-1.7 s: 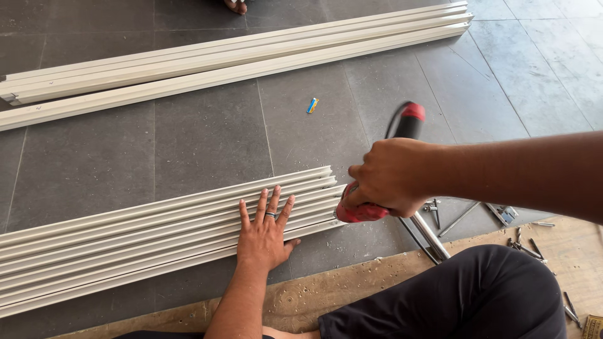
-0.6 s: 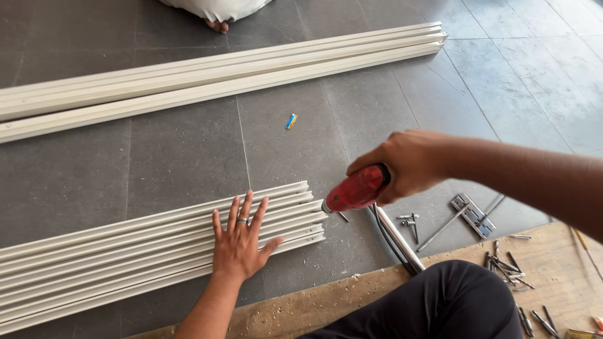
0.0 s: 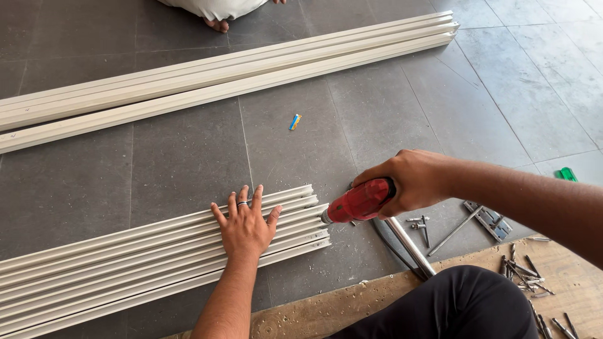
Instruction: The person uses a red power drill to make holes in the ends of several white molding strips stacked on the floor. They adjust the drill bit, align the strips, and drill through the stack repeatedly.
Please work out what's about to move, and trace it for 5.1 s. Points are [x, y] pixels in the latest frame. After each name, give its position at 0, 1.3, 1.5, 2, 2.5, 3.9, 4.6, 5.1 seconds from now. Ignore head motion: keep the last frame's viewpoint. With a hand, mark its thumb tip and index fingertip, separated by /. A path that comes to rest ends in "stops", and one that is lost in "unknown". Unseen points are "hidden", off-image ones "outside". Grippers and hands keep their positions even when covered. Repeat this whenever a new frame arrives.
red power drill: [365, 200] [341, 209] [338, 209] [338, 211] [343, 205] [351, 183] stops
right hand: [378, 222]/[352, 187] [361, 209]/[325, 209] [360, 207]/[328, 209] [363, 207]/[330, 211] [365, 211]/[330, 205] [367, 205]/[340, 172] [367, 206]/[342, 172] [364, 206]/[346, 170]

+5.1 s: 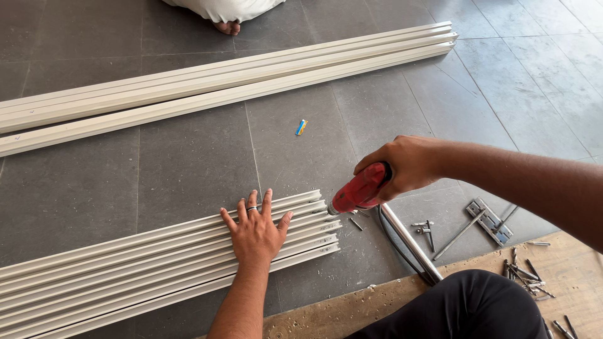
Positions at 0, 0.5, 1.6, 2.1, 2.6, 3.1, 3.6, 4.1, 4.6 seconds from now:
red power drill: [365, 187] [361, 193] [369, 190] [363, 196] [360, 203] [352, 201] [361, 174] [361, 176] [357, 179]
right hand: [377, 210]/[357, 174] [381, 210]/[345, 186] [385, 211]/[361, 176] [373, 218]/[352, 184] [381, 207]/[339, 198] [370, 202]/[332, 202] [379, 195]/[345, 163] [374, 198]/[351, 163] [366, 200]/[345, 167]

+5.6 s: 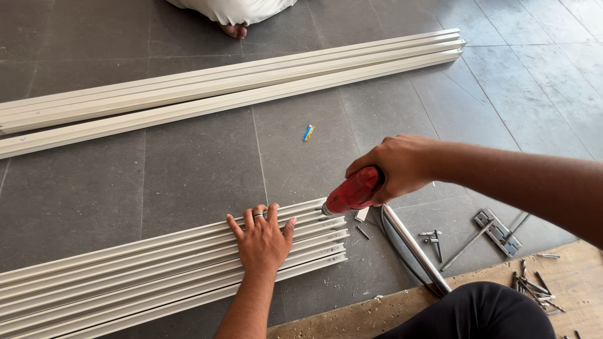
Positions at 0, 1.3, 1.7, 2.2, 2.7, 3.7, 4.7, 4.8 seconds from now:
red power drill: [358, 190] [346, 203] [345, 183] [359, 181] [357, 181] [339, 186] [347, 196] [347, 193]
left hand: [292, 219]/[273, 206] [293, 218]/[273, 206] [290, 217]/[270, 206] [287, 215]/[271, 209] [289, 215]/[274, 208] [289, 214]/[274, 207] [281, 204]/[268, 201] [284, 200]/[269, 199]
right hand: [373, 210]/[347, 179] [368, 202]/[326, 205] [370, 193]/[332, 178] [372, 203]/[347, 171] [372, 201]/[346, 173] [365, 178]/[321, 187] [361, 192]/[326, 198] [366, 193]/[328, 198]

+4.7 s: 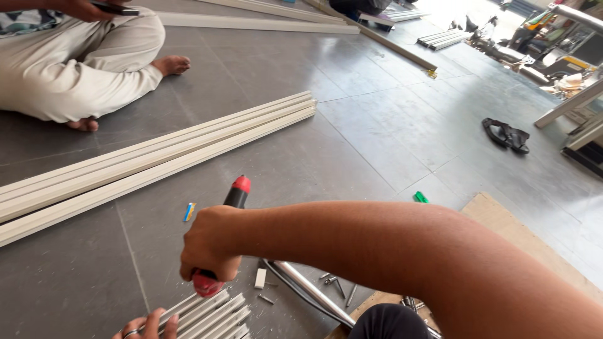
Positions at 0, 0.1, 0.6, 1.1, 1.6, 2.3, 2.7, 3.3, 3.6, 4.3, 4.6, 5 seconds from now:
red power drill: [211, 277] [209, 274] [232, 216] [339, 228] [340, 236] [329, 240] stops
white molding strip: [179, 307] [179, 307] [179, 307] [179, 307] outside outside outside outside outside outside outside hidden
left hand: [168, 293]/[153, 294] [171, 287]/[155, 290] [166, 293]/[148, 293] [147, 324]/[126, 319] [153, 320]/[129, 321] [144, 319]/[136, 318] [141, 319]/[133, 321] [139, 319]/[134, 322] [134, 317]/[125, 326] [128, 318]/[120, 327] [119, 325]/[115, 329] outside
right hand: [230, 265]/[196, 282] [234, 265]/[197, 281] [258, 237]/[229, 200] [349, 221]/[341, 225] [350, 220]/[338, 232] [272, 250]/[274, 236] [198, 297]/[195, 285] [199, 296]/[197, 287] [199, 293]/[197, 286] [201, 278]/[199, 279] [204, 283]/[203, 278] [214, 304]/[217, 283]

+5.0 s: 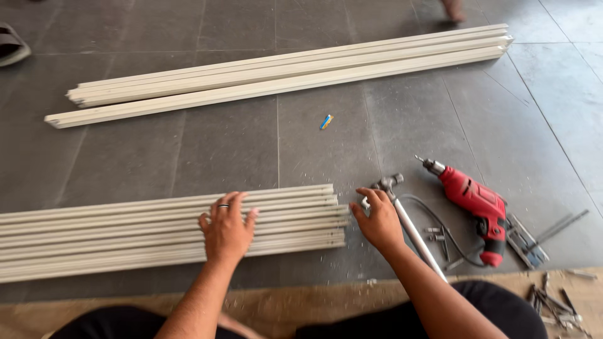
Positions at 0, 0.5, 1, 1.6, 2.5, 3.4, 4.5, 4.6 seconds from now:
bunch of white molding strips: [170, 257] [133, 225] [79, 278] [41, 291] [29, 290] [271, 307] [129, 306] [121, 313]
bunch of white molding strips: [170, 236] [170, 236] [170, 236] [170, 236] [170, 236] [170, 236] [125, 278] [122, 278]
left hand: [255, 211]/[242, 195] [224, 214]/[212, 212] [214, 259]/[214, 256] [157, 238]/[169, 236] [184, 241]/[169, 196] [208, 278]/[227, 246] [169, 288]/[177, 259] [187, 293]/[184, 259]
right hand: [352, 207]/[359, 192] [337, 232]/[339, 208] [333, 263]/[337, 243] [331, 279]/[335, 253] [374, 206]/[343, 162] [365, 245]/[346, 235] [347, 242]/[350, 224] [342, 248]/[347, 227]

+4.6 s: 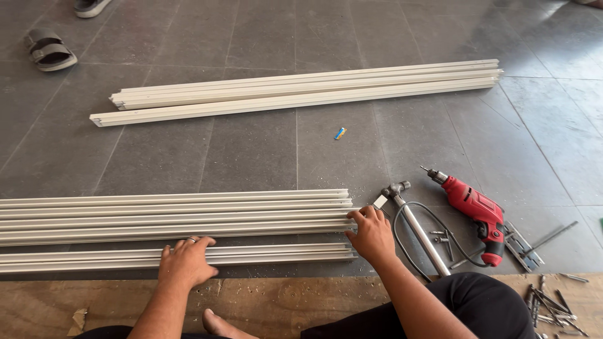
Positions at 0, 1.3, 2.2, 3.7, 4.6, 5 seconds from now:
bunch of white molding strips: [174, 257] [160, 248] stops
bunch of white molding strips: [179, 227] [173, 225] [122, 151] [284, 217] [205, 225] [184, 232]
white molding strip: [174, 197] [174, 197] [174, 197] [174, 197] [174, 197] [190, 165]
left hand: [213, 270]/[210, 242] [186, 223]/[187, 235] [29, 78]/outside [227, 233]/[238, 198] [247, 240]/[249, 209] [243, 243]/[244, 215]
right hand: [346, 234]/[350, 217] [348, 232]/[351, 205] [279, 235]/[288, 202] [445, 200]/[434, 193] [387, 212]/[389, 214] [322, 197]/[325, 181]

